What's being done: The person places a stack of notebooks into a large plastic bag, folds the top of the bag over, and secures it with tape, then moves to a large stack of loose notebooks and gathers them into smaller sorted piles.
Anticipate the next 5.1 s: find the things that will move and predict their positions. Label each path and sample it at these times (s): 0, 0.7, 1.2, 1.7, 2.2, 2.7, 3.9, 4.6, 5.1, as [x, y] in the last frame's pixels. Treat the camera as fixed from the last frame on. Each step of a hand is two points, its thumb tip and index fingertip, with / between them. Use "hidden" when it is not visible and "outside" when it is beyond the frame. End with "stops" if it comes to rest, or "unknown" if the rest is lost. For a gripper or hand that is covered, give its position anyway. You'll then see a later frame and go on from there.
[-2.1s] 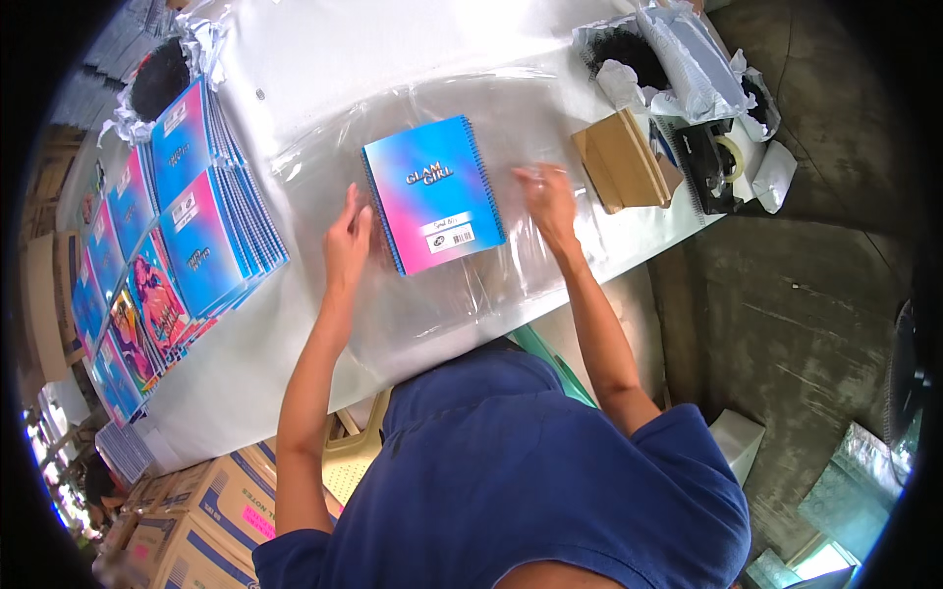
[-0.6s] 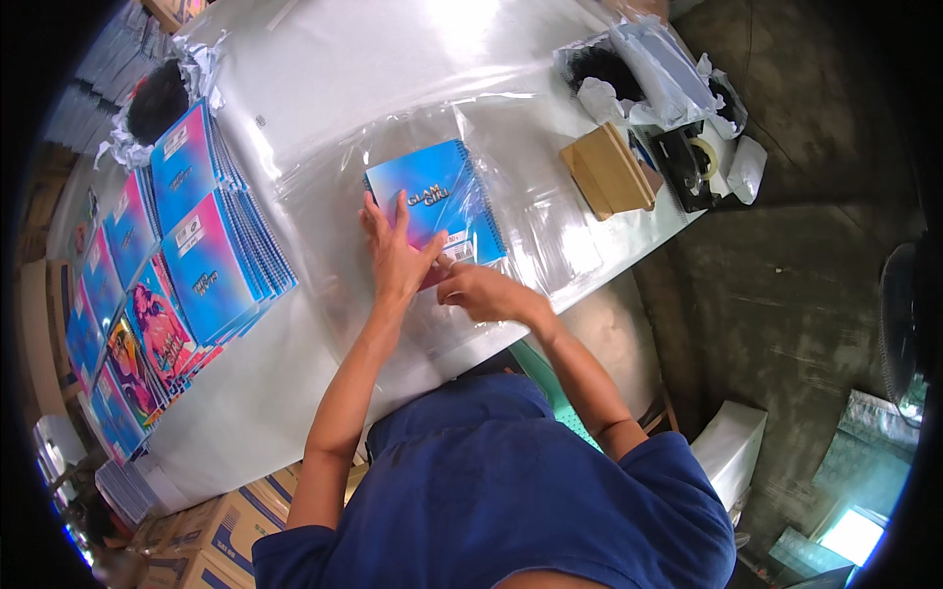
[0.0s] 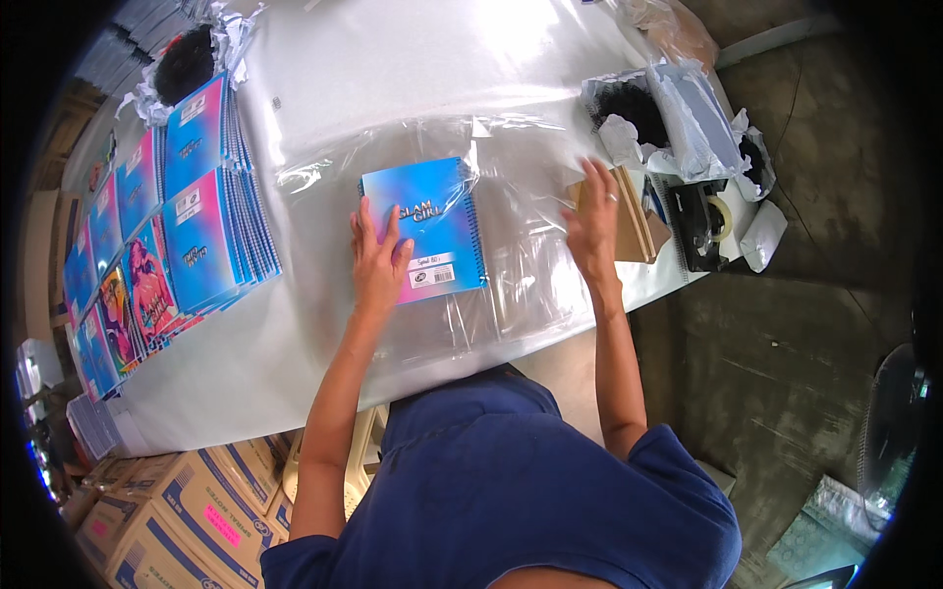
clear plastic wrapping sheet: [435, 236] [429, 240] [428, 250] [421, 241] [414, 245] [424, 238] [435, 239] stops
left hand: [407, 242]/[397, 210] [413, 253]/[387, 204] [412, 248]/[383, 199] [367, 272]/[327, 250] [369, 344]/[333, 315] [394, 362]/[402, 326] [426, 216]/[448, 212] [427, 211]/[472, 181] [419, 210]/[485, 149]
right hand: [565, 210]/[574, 172] [434, 86]/[427, 84] [543, 204]/[540, 185] [449, 268]/[440, 249] [440, 269]/[437, 247] [411, 280]/[419, 274] [484, 252]/[447, 232] [478, 260]/[444, 237] [673, 277]/[672, 271]

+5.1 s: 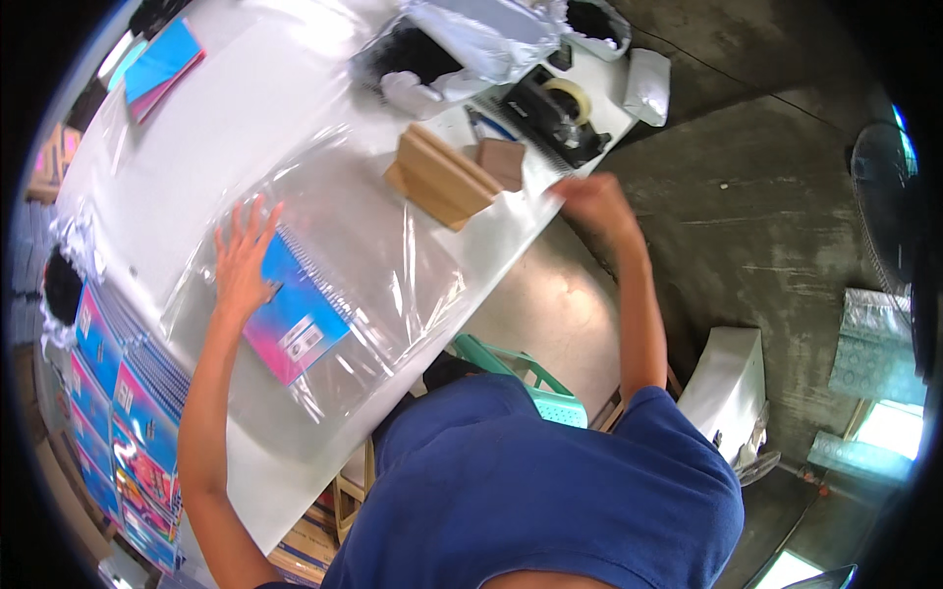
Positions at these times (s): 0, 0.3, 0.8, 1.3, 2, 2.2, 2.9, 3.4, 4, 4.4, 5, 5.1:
stack of blue and pink spiral notebooks: [290, 306] [290, 306] [290, 306] [290, 306] [290, 306] [290, 306] [290, 306] [290, 306] [292, 343] [253, 377] [261, 390] [251, 402]
clear plastic wrapping sheet: [290, 306] [294, 304] [288, 306] [295, 306] [295, 298] [289, 304] [289, 304] [289, 304] [300, 358] [267, 382] [283, 382] [274, 388]
strip of clear tape: hidden [608, 147] [641, 167] [282, 291] hidden hidden hidden hidden hidden hidden hidden hidden
left hand: [270, 288]/[280, 204] [260, 298]/[269, 207] [250, 295]/[271, 212] [273, 283]/[277, 195] [208, 194]/[198, 165] [298, 379]/[240, 345] [326, 401]/[306, 383] [252, 334]/[241, 322] [294, 383]/[215, 332] [161, 461]/[124, 358] [293, 389]/[217, 339] [283, 386]/[210, 336]
right hand: [545, 195]/[543, 189] [605, 137]/[600, 138] [637, 167]/[646, 160] [285, 303]/[294, 284] [306, 287]/[335, 269] [360, 366]/[352, 364] [344, 371]/[320, 354] [319, 237]/[335, 230] [335, 348]/[314, 275] [332, 364]/[290, 345] [198, 410]/[183, 424] [206, 411]/[193, 413]

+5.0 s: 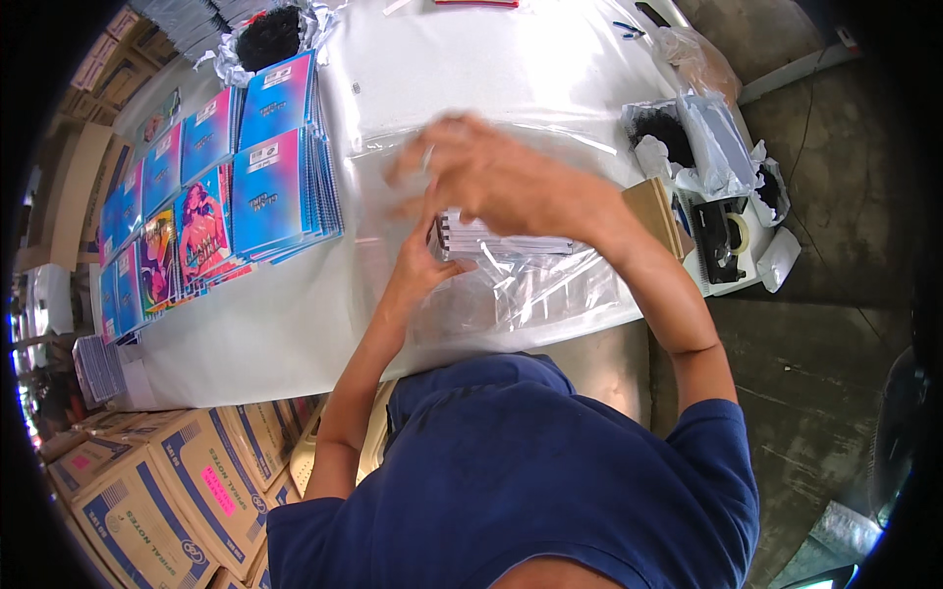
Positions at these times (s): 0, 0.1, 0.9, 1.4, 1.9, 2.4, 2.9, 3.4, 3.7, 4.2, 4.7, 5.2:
stack of blue and pink spiral notebooks: [504, 240] [497, 239] [507, 231] [523, 222] [508, 231] [508, 226] [514, 226] [508, 210] stops
clear plastic wrapping sheet: [504, 253] [498, 250] [503, 230] [511, 220] [506, 238] [492, 232] [505, 232] [497, 221] [499, 216] [493, 218] [494, 211] [497, 209]
left hand: [477, 272]/[438, 188] [479, 262]/[445, 180] [456, 269]/[457, 227] [449, 264]/[436, 217] [467, 270]/[488, 221] [463, 264]/[460, 216] [485, 253]/[482, 202] [473, 250]/[465, 200] [486, 236]/[474, 188] [431, 236]/[408, 198] [478, 237]/[472, 191] [482, 223]/[480, 190]
right hand: [451, 202]/[421, 199] [465, 208]/[450, 199] [532, 282]/[520, 272] [466, 262]/[452, 225] [559, 254]/[542, 220] [488, 251]/[490, 197] [557, 273]/[560, 229] [598, 136]/[607, 110] [548, 253]/[545, 207] [520, 260]/[530, 206] [498, 260]/[530, 202] [497, 258]/[532, 207]

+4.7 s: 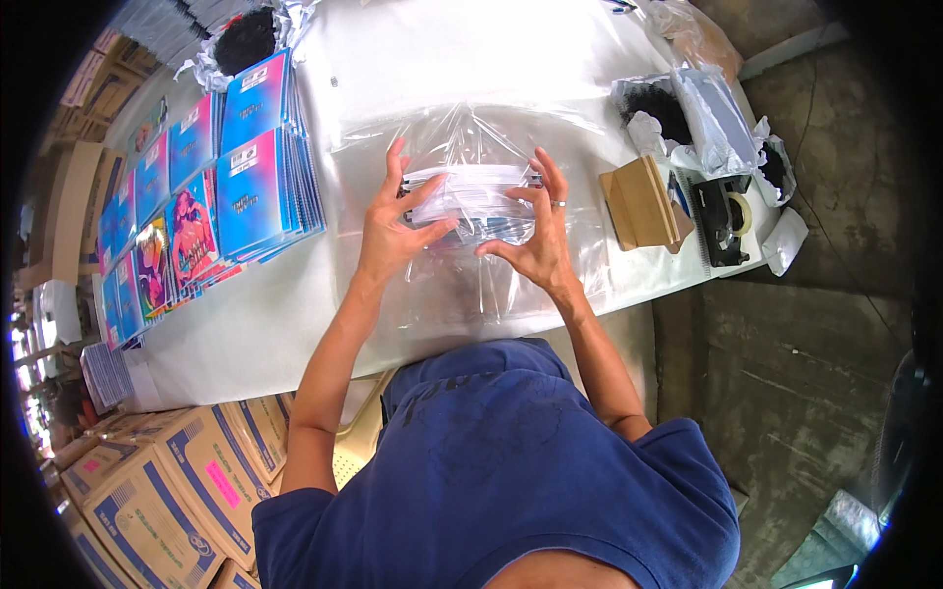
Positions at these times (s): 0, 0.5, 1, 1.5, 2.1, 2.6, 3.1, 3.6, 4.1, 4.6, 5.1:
left hand: [455, 226]/[445, 179] [456, 212]/[452, 178] [413, 235]/[396, 194] [448, 229]/[450, 185] [419, 227]/[408, 184] [460, 230]/[460, 179] [454, 238]/[463, 189] [456, 236]/[463, 191] [457, 231]/[459, 192] [411, 208]/[386, 138] [444, 239]/[453, 196]
right hand: [474, 250]/[507, 188] [473, 247]/[509, 193] [479, 235]/[507, 197] [487, 224]/[513, 201] [490, 227]/[510, 196] [481, 234]/[502, 204] [470, 223]/[484, 200] [527, 171]/[536, 133] [487, 226]/[505, 211] [494, 219]/[504, 209] [485, 253]/[511, 211]

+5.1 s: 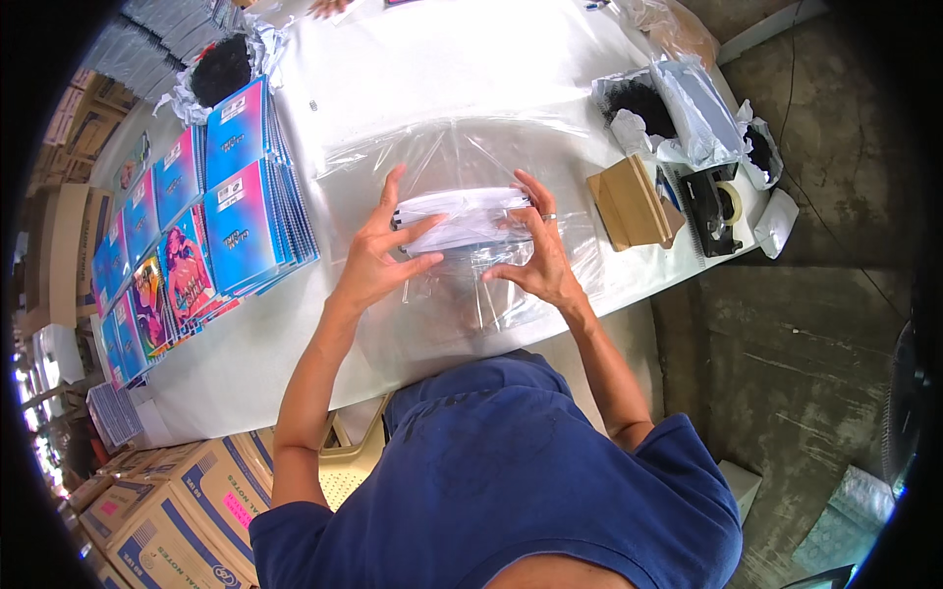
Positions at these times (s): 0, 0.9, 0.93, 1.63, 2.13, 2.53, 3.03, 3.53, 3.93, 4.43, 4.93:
stack of blue and pink spiral notebooks: [463, 222] [467, 224] [467, 224] [467, 237] [481, 232] [477, 232] [485, 230] [474, 235] [466, 236] [471, 225] [479, 228]
clear plastic wrapping sheet: [463, 215] [467, 211] [467, 211] [468, 226] [480, 236] [475, 238] [484, 235] [474, 235] [466, 236] [472, 231] [478, 232]
strip of clear tape: hidden hidden hidden hidden hidden hidden hidden hidden [727, 248] [516, 289] [473, 265]
left hand: [437, 262]/[442, 219] [448, 202]/[431, 147] [446, 204]/[436, 158] [438, 237]/[457, 213] [426, 268]/[475, 237] [430, 261]/[477, 243] [458, 255]/[480, 181] [427, 258]/[445, 179] [423, 261]/[419, 179] [440, 251]/[447, 172] [456, 249]/[453, 171]
right hand: [479, 273]/[502, 229] [488, 209]/[506, 191] [488, 211]/[502, 192] [501, 221]/[481, 207] [500, 261]/[502, 262] [472, 267]/[472, 282] [467, 257]/[462, 268] [739, 243]/[740, 244] [738, 249]/[731, 245] [529, 288]/[531, 295] [451, 268]/[471, 279]

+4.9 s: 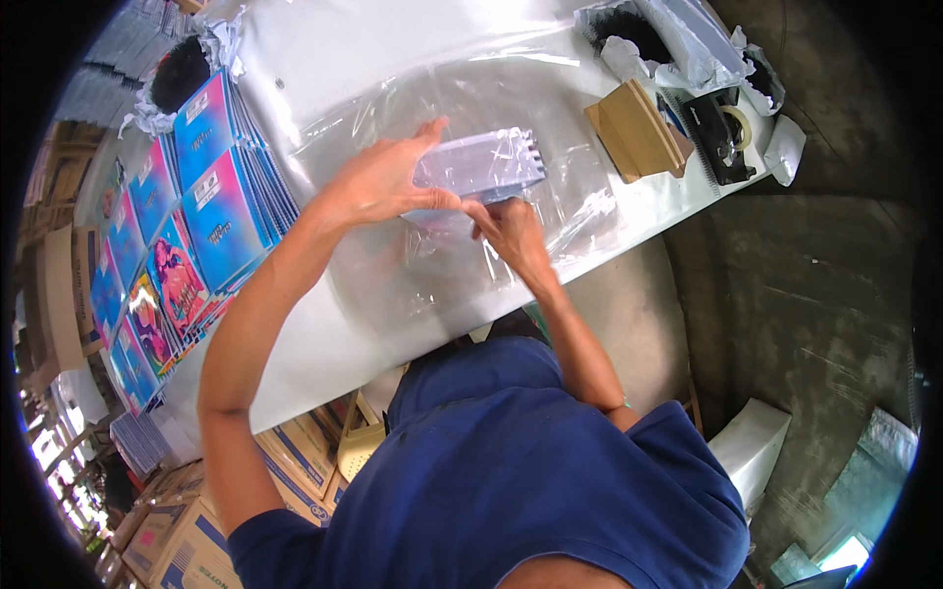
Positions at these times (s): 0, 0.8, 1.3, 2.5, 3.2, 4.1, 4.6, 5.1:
stack of blue and pink spiral notebooks: [474, 172] [444, 162] [473, 171] [481, 177] stops
clear plastic wrapping sheet: [474, 177] [444, 162] [470, 174] [481, 177] [478, 191] [482, 189] [478, 171] [473, 167]
left hand: [452, 196]/[436, 116] [388, 265]/[339, 187] [371, 172]/[347, 91] [427, 237]/[396, 194] [430, 241]/[432, 198] [450, 226]/[443, 181] [442, 213]/[444, 178] [442, 175]/[439, 142]
right hand: [450, 220]/[474, 230] [510, 188]/[484, 114] [519, 220]/[514, 133] [447, 250]/[400, 191] [510, 199]/[501, 139] [539, 226]/[522, 169] [514, 189]/[511, 172] [502, 165]/[497, 133]

